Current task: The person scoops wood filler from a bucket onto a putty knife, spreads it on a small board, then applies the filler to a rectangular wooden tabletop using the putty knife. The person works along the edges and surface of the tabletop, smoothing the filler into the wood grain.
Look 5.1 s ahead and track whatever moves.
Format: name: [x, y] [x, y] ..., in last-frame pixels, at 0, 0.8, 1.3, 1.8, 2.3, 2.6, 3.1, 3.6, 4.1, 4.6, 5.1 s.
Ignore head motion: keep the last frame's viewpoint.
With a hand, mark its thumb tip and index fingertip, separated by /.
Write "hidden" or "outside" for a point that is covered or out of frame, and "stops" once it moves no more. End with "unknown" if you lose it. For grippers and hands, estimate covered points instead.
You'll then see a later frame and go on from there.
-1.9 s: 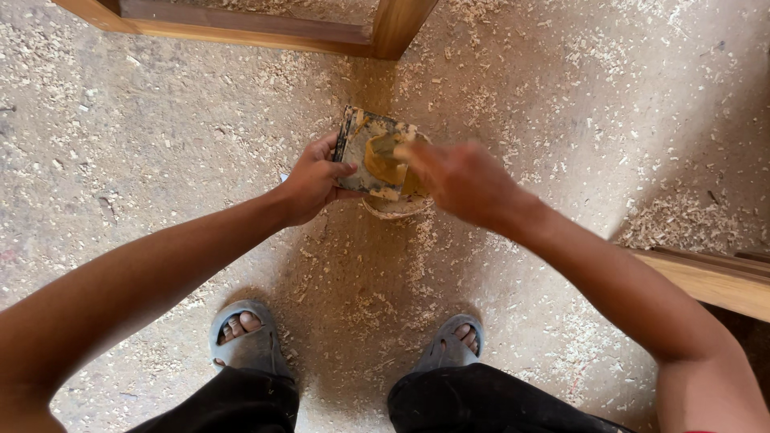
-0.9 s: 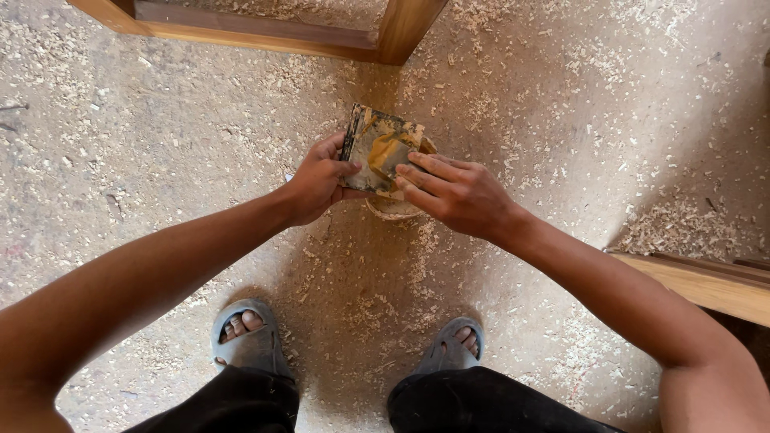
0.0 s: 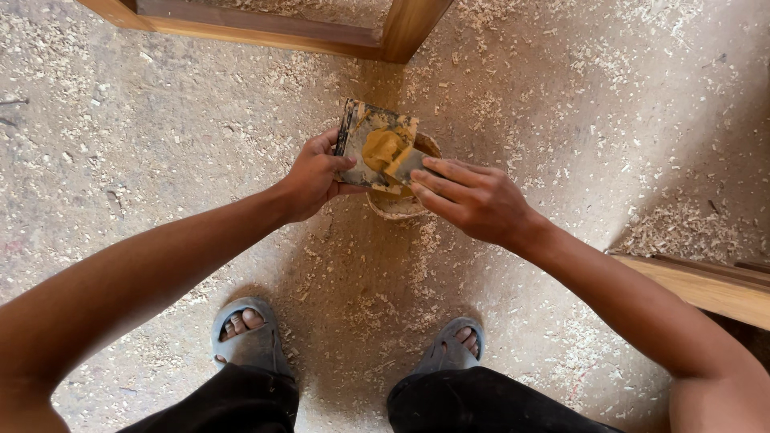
small square mixing board with filler: [377, 147] [379, 143] [379, 155] [386, 156] [392, 164] [389, 163] [378, 148] [388, 150] [389, 149] [391, 145] [381, 143]
metal putty knife: [414, 167] [416, 172] [404, 164] [453, 133] [439, 131] [431, 142] [433, 152] [406, 161] [418, 162] [435, 168] [461, 167]
left hand: [352, 158]/[363, 135] [355, 156]/[366, 132] [358, 166]/[371, 142] [362, 167]/[376, 145] [369, 173]/[383, 154] [365, 172]/[379, 152] [358, 160]/[369, 139] [362, 167]/[379, 143] [359, 166]/[377, 134] [363, 151]/[380, 131] [354, 150]/[368, 129]
right hand: [426, 198]/[417, 192] [427, 203]/[419, 198] [417, 192]/[409, 185] [465, 123]/[459, 111] [447, 120]/[437, 107] [433, 135]/[422, 121] [439, 141]/[433, 133] [423, 179]/[422, 177] [442, 173]/[446, 172] [447, 179]/[452, 175] [458, 185]/[471, 171]

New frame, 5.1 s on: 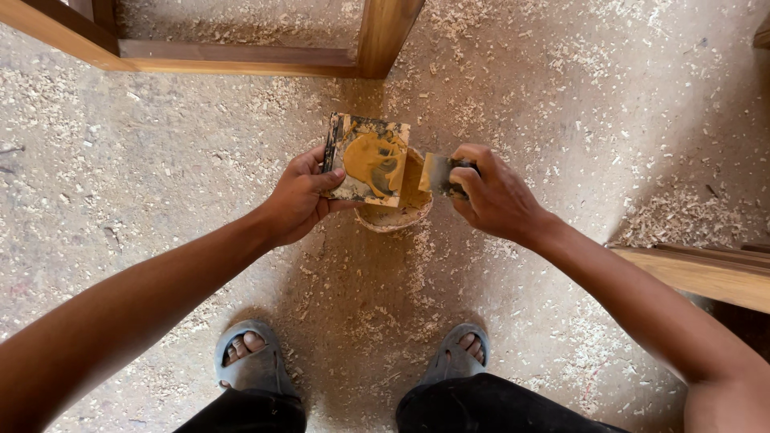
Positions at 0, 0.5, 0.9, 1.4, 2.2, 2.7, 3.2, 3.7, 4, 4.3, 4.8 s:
small square mixing board with filler: [366, 159] [377, 161] [368, 150] [374, 154] [386, 168] [382, 166] [385, 172] [384, 171] [382, 169] [386, 176] [385, 177]
metal putty knife: [446, 174] [435, 178] [442, 171] [434, 172] [423, 171] [440, 172] [412, 177] [423, 181] [438, 176] [424, 185] [422, 184]
left hand: [340, 168]/[352, 146] [351, 169]/[364, 151] [344, 164]/[355, 146] [350, 168]/[361, 148] [361, 190]/[377, 157] [356, 188]/[371, 154] [362, 195]/[376, 160] [358, 194]/[373, 158] [355, 192]/[369, 154] [359, 195]/[374, 161] [358, 197]/[372, 163]
right hand: [446, 192]/[456, 178] [426, 205]/[437, 177] [435, 197]/[449, 173] [430, 197]/[442, 174] [412, 199]/[422, 173] [431, 197]/[444, 178] [410, 203]/[421, 181] [417, 207]/[429, 186] [429, 203]/[442, 184] [418, 206]/[430, 188] [414, 208]/[425, 190]

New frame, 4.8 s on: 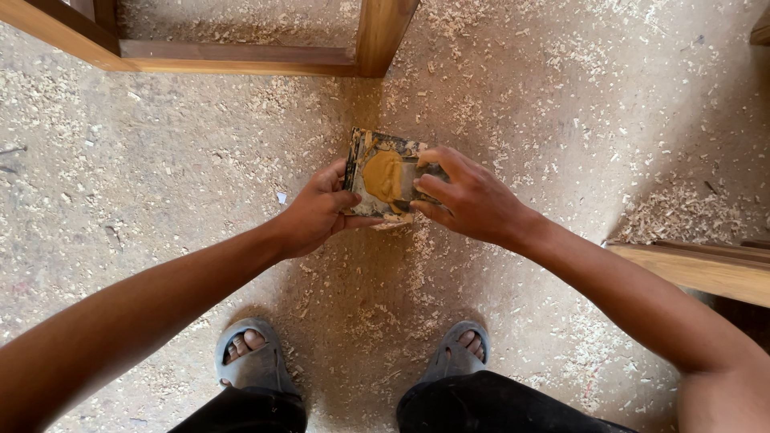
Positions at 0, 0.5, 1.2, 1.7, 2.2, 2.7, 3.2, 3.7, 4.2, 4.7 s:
small square mixing board with filler: [384, 176] [383, 170] [384, 176] [380, 172] [385, 186] [396, 207] [382, 175] [373, 164] stops
metal putty knife: [420, 183] [442, 174] [418, 183] [438, 176] [446, 175] [439, 190] [438, 189] [410, 179] [410, 172] [421, 173]
left hand: [357, 196]/[371, 162] [355, 192]/[370, 156] [357, 196]/[372, 165] [353, 193]/[362, 154] [357, 199]/[371, 165] [366, 215]/[386, 180] [355, 194]/[360, 166] [369, 198]/[361, 164] [369, 200]/[365, 162] [365, 198]/[363, 155]
right hand: [413, 207]/[423, 189] [433, 202]/[445, 184] [409, 209]/[419, 190] [429, 202]/[442, 187] [441, 203]/[442, 184] [434, 220]/[430, 197] [429, 216]/[434, 194] [398, 202]/[413, 178] [400, 196]/[415, 175] [412, 198]/[427, 178]

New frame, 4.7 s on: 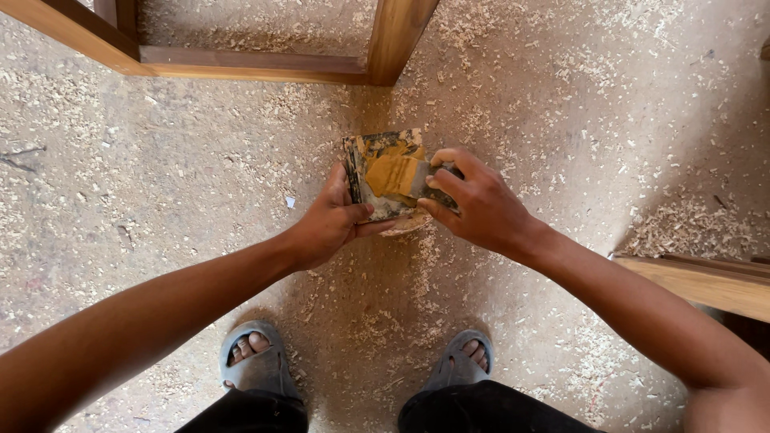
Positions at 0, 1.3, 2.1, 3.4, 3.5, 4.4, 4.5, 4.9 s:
small square mixing board with filler: [386, 174] [396, 199] [393, 195] [396, 188] [399, 188] [388, 202] stops
metal putty knife: [430, 182] [433, 196] [438, 197] [455, 196] [450, 199] [470, 189] [470, 195] [445, 214]
left hand: [374, 205]/[373, 162] [377, 218]/[388, 176] [370, 211]/[379, 179] [366, 204]/[376, 176] [367, 203]/[377, 176] [357, 214]/[368, 179] [356, 216]/[368, 179] [364, 214]/[372, 181]
right hand: [420, 206]/[435, 187] [430, 224]/[428, 198] [434, 216]/[438, 201] [455, 217]/[465, 197] [446, 228]/[454, 202] [472, 217]/[464, 189] [470, 221]/[460, 193] [443, 241]/[438, 215]

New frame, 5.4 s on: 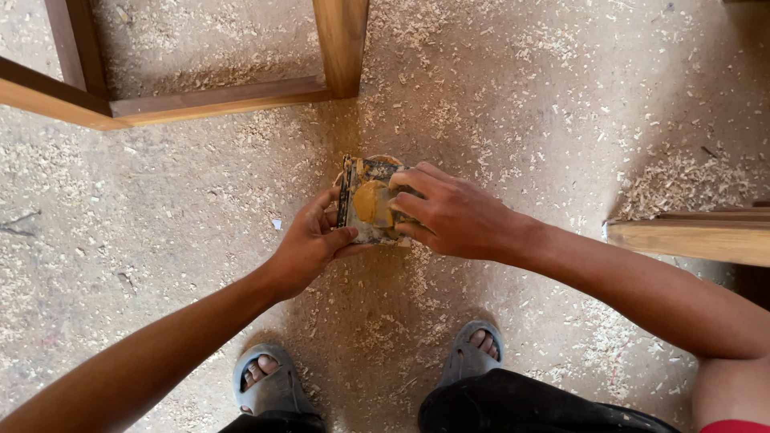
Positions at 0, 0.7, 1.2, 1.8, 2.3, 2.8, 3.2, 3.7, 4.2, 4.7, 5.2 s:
metal putty knife: [395, 208] [431, 184] [392, 200] [417, 192] [396, 199] [413, 195] [416, 197] [391, 204] [386, 209] [391, 199] [382, 195]
right hand: [398, 231]/[399, 205] [425, 211]/[428, 191] [399, 223]/[400, 202] [417, 215]/[421, 200] [404, 222]/[406, 203] [416, 219]/[420, 204] [417, 220]/[420, 203] [395, 228]/[396, 210] [390, 232]/[388, 212] [392, 217]/[395, 202] [387, 221]/[388, 201]

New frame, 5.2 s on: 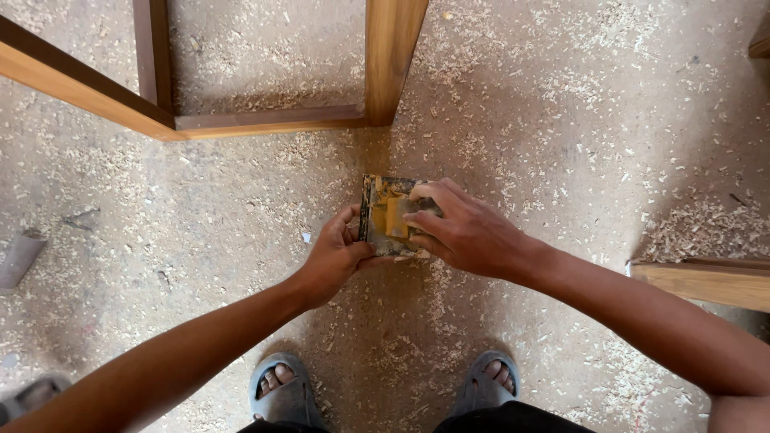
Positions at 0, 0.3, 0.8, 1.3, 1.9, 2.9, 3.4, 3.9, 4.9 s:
metal putty knife: [410, 216] [416, 220] [441, 215] [414, 221] [427, 222] [427, 222] [451, 215] [423, 220] [463, 227]
right hand: [413, 242]/[416, 223] [415, 243]/[417, 223] [436, 239]/[437, 224] [415, 245]/[415, 225] [430, 244]/[430, 226] [427, 246]/[432, 222] [439, 239]/[445, 216] [421, 247]/[424, 218] [462, 199]/[452, 223]

